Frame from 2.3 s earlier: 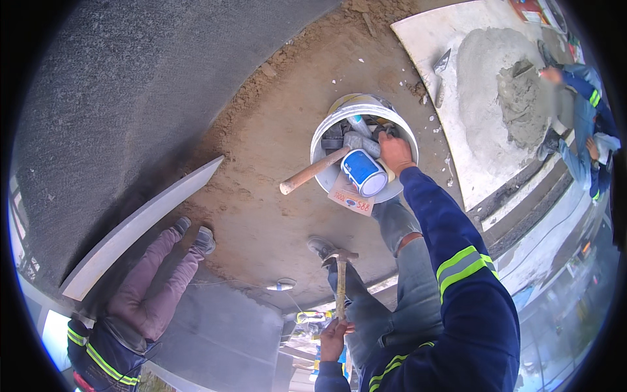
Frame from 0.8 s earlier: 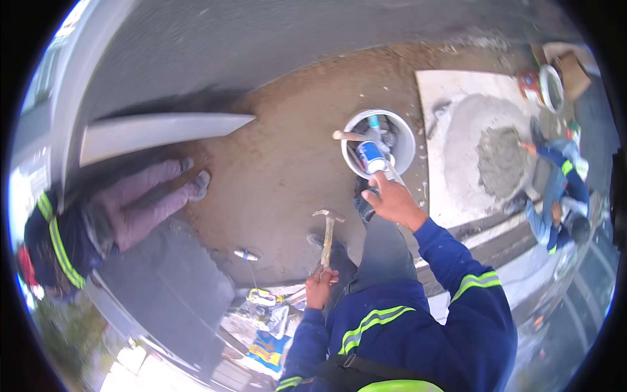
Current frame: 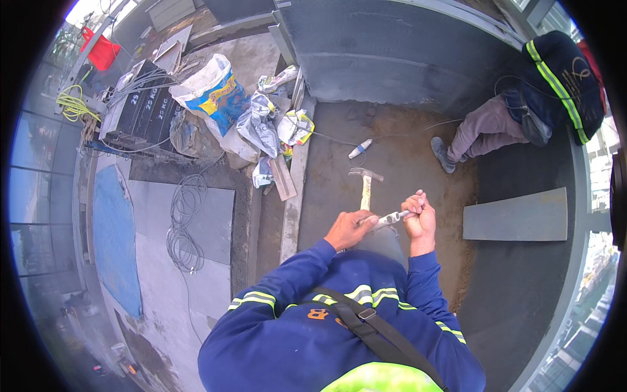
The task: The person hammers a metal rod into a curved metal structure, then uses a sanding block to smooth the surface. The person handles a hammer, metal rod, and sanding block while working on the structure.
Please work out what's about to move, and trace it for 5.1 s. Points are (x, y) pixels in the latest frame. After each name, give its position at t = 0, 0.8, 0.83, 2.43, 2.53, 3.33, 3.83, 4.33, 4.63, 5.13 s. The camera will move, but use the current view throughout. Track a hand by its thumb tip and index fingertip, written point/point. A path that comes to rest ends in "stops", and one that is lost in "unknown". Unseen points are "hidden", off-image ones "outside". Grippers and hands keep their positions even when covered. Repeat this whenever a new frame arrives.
claw hammer with yellowish handle: (365, 196) (265, 113) (264, 111) outside outside outside outside outside outside outside
metal rod chisel with white side handle: (389, 220) (268, 96) (265, 91) (209, 6) (207, 5) outside stops
left hand: (376, 220)/(374, 218) (273, 103)/(272, 105) (269, 94)/(268, 97) (207, 8)/(207, 9) (203, 7)/(204, 8) outside stops
right hand: (424, 192)/(421, 192) (272, 107)/(269, 118) (266, 104)/(263, 113) outside/(216, 1) outside outside outside outside outside outside

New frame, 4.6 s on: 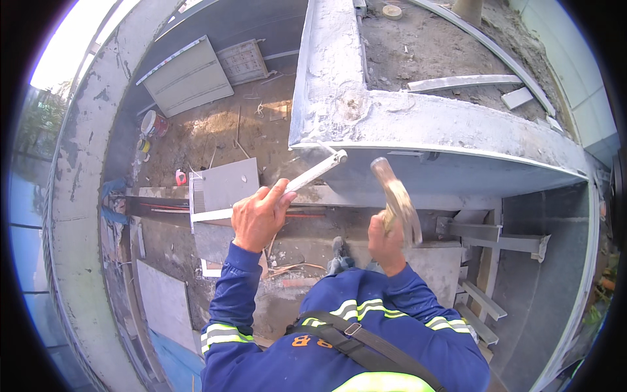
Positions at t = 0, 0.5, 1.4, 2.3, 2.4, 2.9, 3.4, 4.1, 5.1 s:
claw hammer with yellowish handle: (393, 212) (404, 208) (295, 261) (359, 222) (392, 201) (413, 165) (397, 153) (379, 148) (422, 134)
metal rod chisel with white side handle: (312, 173) (304, 158) (236, 230) (319, 160) (329, 158) (336, 121) (345, 122) (321, 129) (326, 123)
left hand: (291, 195)/(284, 182) (282, 183)/(274, 170) (245, 247)/(258, 235) (300, 194)/(304, 180) (301, 181)/(301, 168) (313, 126)/(307, 121) (323, 123)/(316, 118) (301, 127)/(294, 122) (301, 135)/(298, 129)
right hand: (366, 217)/(367, 214) (386, 219)/(386, 223) (312, 152)/(314, 143) (358, 231)/(362, 221) (386, 217)/(388, 211) (410, 180)/(404, 183) (403, 166)/(401, 170) (386, 162)/(384, 166) (413, 153)/(411, 154)

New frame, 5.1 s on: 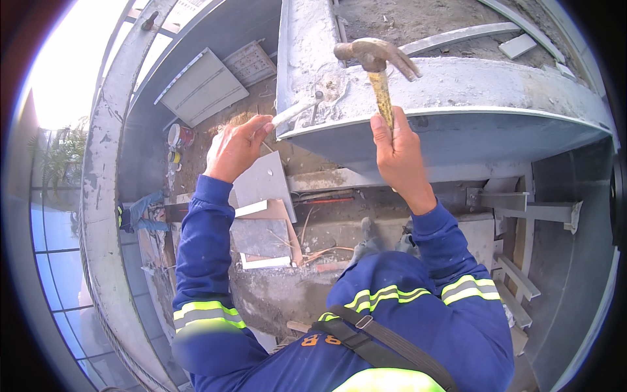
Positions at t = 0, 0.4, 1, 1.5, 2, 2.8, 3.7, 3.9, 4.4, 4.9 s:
claw hammer with yellowish handle: (383, 100) (398, 131) (403, 124) (444, 106) (374, 88) (415, 72) (437, 96) (405, 131) (325, 248) (318, 245)
metal rod chisel with white side handle: (293, 111) (309, 119) (308, 120) (307, 109) (303, 102) (323, 93) (313, 71) (240, 109) (259, 242) (260, 239)
left hand: (270, 127)/(270, 122) (283, 133)/(283, 124) (283, 132)/(282, 123) (282, 119)/(280, 112) (283, 113)/(279, 111) (308, 94)/(299, 96) (288, 83)/(280, 86) (254, 141)/(260, 149) (277, 249)/(276, 238) (280, 245)/(280, 238)
right hand: (374, 121)/(378, 123) (386, 144)/(386, 152) (378, 143)/(382, 151) (430, 128)/(424, 139) (375, 99)/(382, 112) (400, 84)/(398, 98) (429, 103)/(426, 116) (405, 147)/(407, 145) (305, 137)/(304, 121) (300, 123)/(304, 118)

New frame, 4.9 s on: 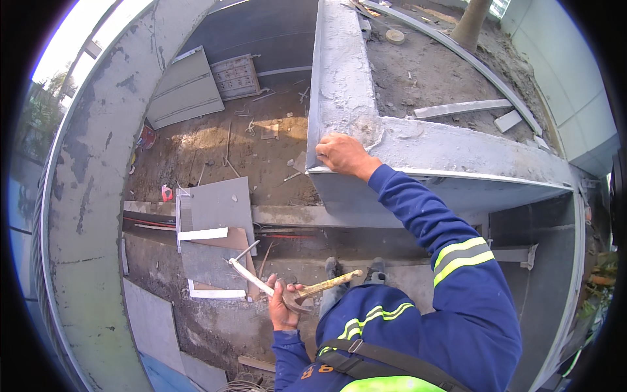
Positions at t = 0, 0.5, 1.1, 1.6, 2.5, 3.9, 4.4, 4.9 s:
claw hammer with yellowish handle: (318, 287) (320, 279) (427, 137) (408, 164) (316, 291) (465, 382) outside outside
metal rod chisel with white side handle: (251, 277) (243, 246) (304, 139) (288, 144) (254, 280) (469, 367) outside outside
left hand: (276, 286)/(274, 277) (282, 265)/(281, 251) (291, 163)/(281, 150) (293, 182)/(295, 170) (281, 297)/(278, 283) (467, 366)/(466, 365) (470, 377)/(465, 373) outside
right hand: (322, 158)/(326, 154) (340, 289)/(328, 263) (425, 145)/(424, 125) (410, 182)/(405, 161) (370, 152)/(367, 149) (475, 374)/(470, 375) outside outside

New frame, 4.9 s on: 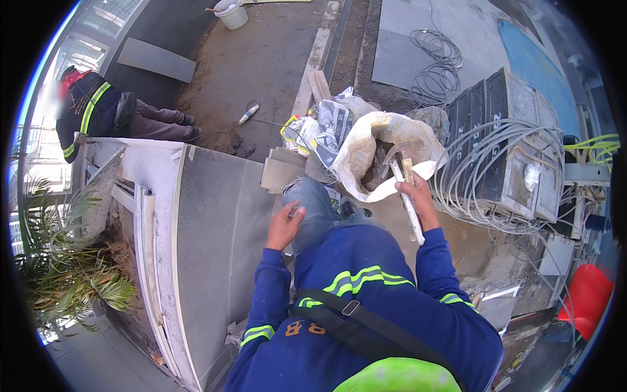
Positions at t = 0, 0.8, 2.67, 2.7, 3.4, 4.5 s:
claw hammer with yellowish handle: (408, 174) (306, 31) (228, 2) stops
metal rod chisel with white side handle: (407, 201) (319, 47) (236, 3) (236, 4) (228, 8) (228, 8)
left hand: (304, 211)/(299, 205) (256, 74)/(261, 80) (229, 7)/(232, 10) (230, 7)/(233, 11) (232, 3)/(236, 6) (240, 5)/(241, 8)
right hand: (398, 184)/(398, 177) (305, 39)/(307, 41) (231, 1)/(233, 2) (230, 2)/(233, 3) outside/(234, 1) (225, 11)/(230, 7)

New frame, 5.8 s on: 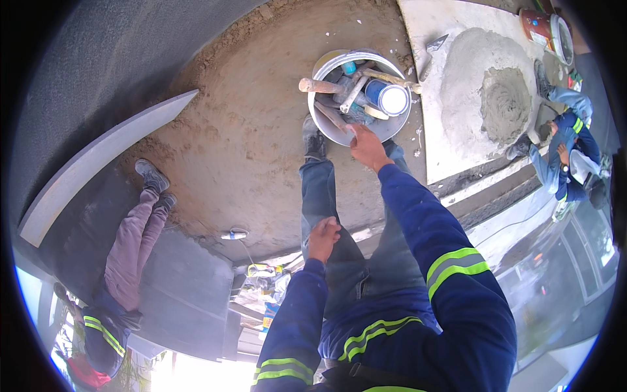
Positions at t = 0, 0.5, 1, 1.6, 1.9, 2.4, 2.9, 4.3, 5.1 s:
putty knife with gray handle: hidden hidden (386, 146) (360, 252) (366, 280) (295, 328) (278, 338) (235, 349) (220, 367)
left hand: (333, 221)/(334, 220) (310, 219)/(312, 222) (321, 207)/(322, 210) (319, 262)/(323, 251) (345, 290)/(348, 277) (305, 320)/(304, 313) (291, 332)/(290, 326) (269, 340)/(269, 335) (270, 328)/(271, 326)
right hand: (354, 135)/(352, 123) (351, 116)/(353, 113) (393, 146)/(391, 142) (384, 254)/(377, 246) (360, 303)/(357, 290) (289, 331)/(291, 324) (278, 349)/(276, 344) (234, 352)/(234, 348) (220, 369)/(219, 367)

